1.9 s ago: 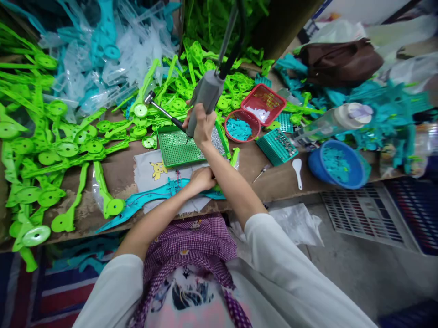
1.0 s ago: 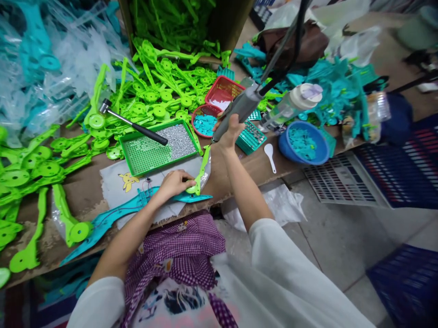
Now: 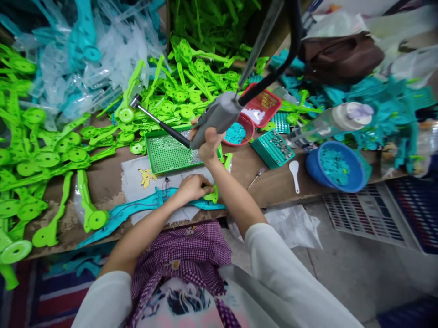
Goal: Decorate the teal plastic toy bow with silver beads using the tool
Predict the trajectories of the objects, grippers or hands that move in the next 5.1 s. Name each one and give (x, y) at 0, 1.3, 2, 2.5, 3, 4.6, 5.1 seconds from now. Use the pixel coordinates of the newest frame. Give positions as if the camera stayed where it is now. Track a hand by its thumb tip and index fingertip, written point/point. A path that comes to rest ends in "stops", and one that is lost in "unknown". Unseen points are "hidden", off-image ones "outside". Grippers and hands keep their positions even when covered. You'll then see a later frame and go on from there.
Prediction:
grey electric screwdriver: (216, 118) (240, 102) (283, 164) (276, 163) (211, 111) (258, 191) (259, 187)
right hand: (206, 122)/(188, 123) (241, 112)/(213, 112) (286, 172)/(244, 151) (274, 175)/(241, 159) (208, 123)/(185, 118) (255, 214)/(225, 188) (258, 214)/(225, 188)

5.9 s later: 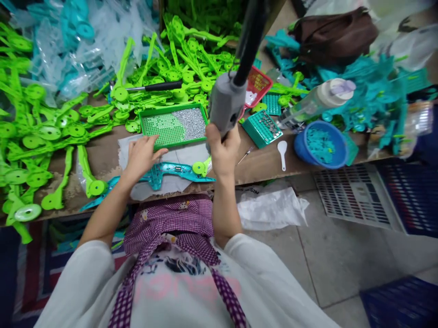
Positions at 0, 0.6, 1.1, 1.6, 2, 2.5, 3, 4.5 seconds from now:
grey electric screwdriver: (224, 105) (101, 58) stops
left hand: (168, 149)/(166, 140) (139, 174)/(141, 169) (160, 168)/(163, 162) (149, 175)/(147, 171) (143, 184)/(151, 176) (150, 184)/(153, 182) (155, 182)/(157, 181) (155, 182)/(161, 182)
right hand: (208, 126)/(206, 122) (157, 167)/(162, 167) (168, 172)/(169, 174) (166, 175)/(166, 165) (153, 190)/(152, 184) (161, 172)/(157, 171) (150, 162)/(142, 163) (156, 160)/(149, 160)

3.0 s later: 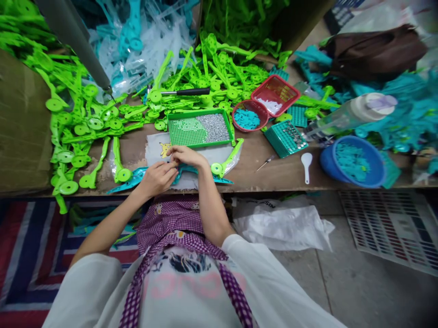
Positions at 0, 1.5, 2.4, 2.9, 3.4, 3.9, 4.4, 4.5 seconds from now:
left hand: (177, 174)/(178, 174) (177, 175)/(181, 176) (179, 169)/(171, 168) (177, 166)/(166, 165) (178, 167)/(169, 164) (178, 167)/(172, 163) (176, 172)/(177, 161) (177, 172)/(176, 162)
right hand: (174, 156)/(167, 156) (181, 154)/(175, 153) (177, 163)/(178, 163) (180, 165)/(176, 164) (179, 163)/(180, 166) stops

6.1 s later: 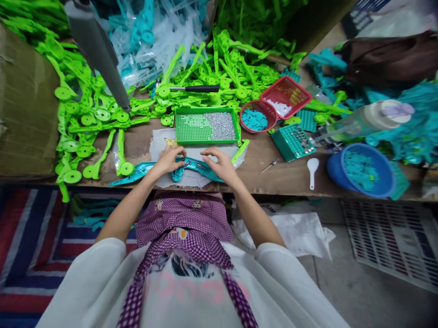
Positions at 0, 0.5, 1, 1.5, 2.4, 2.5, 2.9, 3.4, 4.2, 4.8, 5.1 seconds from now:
left hand: (184, 163)/(186, 158) (185, 162)/(193, 163) (183, 166)/(194, 168) (183, 164)/(190, 168) (185, 164)/(190, 168) (184, 163)/(190, 166) (185, 162)/(190, 163) stops
right hand: (202, 158)/(198, 155) (202, 170)/(199, 168) (205, 177)/(199, 171) (199, 170)/(197, 163) (196, 165)/(192, 160) (195, 165)/(191, 161) (194, 162)/(193, 163) (195, 162)/(192, 162) (202, 162)/(202, 164) stops

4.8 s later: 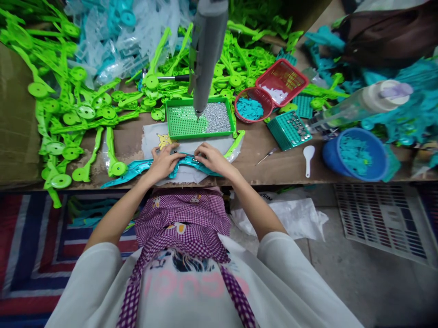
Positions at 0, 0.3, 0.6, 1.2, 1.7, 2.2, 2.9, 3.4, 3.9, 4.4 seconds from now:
left hand: (179, 158)/(185, 157) (178, 158)/(185, 157) (178, 158)/(185, 157) (178, 158)/(185, 157) (178, 157)/(181, 153) (176, 158)/(173, 147) (177, 158)/(176, 156) stops
right hand: (195, 157)/(194, 158) (195, 158)/(194, 160) (196, 157)/(195, 159) (201, 157)/(196, 158) (186, 162)/(183, 155) (178, 156)/(174, 155) (178, 153)/(177, 155) (178, 154)/(175, 156) (179, 155)/(178, 158) (180, 134)/(174, 131)

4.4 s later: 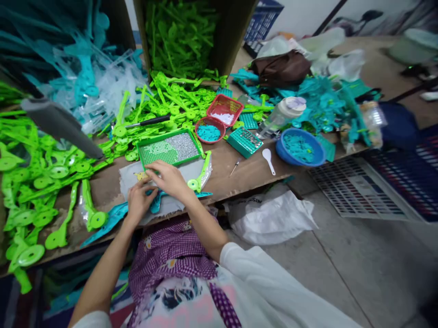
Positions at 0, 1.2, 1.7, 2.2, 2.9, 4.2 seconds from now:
teal toy bow half with wiring: (156, 200) (156, 196) (157, 194) (156, 194) (155, 197) (163, 216)
teal toy bow half: hidden hidden (344, 104) (341, 95) (191, 156) (166, 198)
left hand: (157, 190)/(157, 190) (158, 193)/(153, 193) (160, 192)/(154, 192) (160, 190)/(154, 190) (156, 191)/(157, 191) (137, 204)/(143, 197)
right hand: (152, 174)/(147, 172) (321, 102)/(314, 104) (366, 99)/(367, 104) (325, 131)/(332, 127) (211, 206)/(213, 197) (187, 194)/(191, 177)

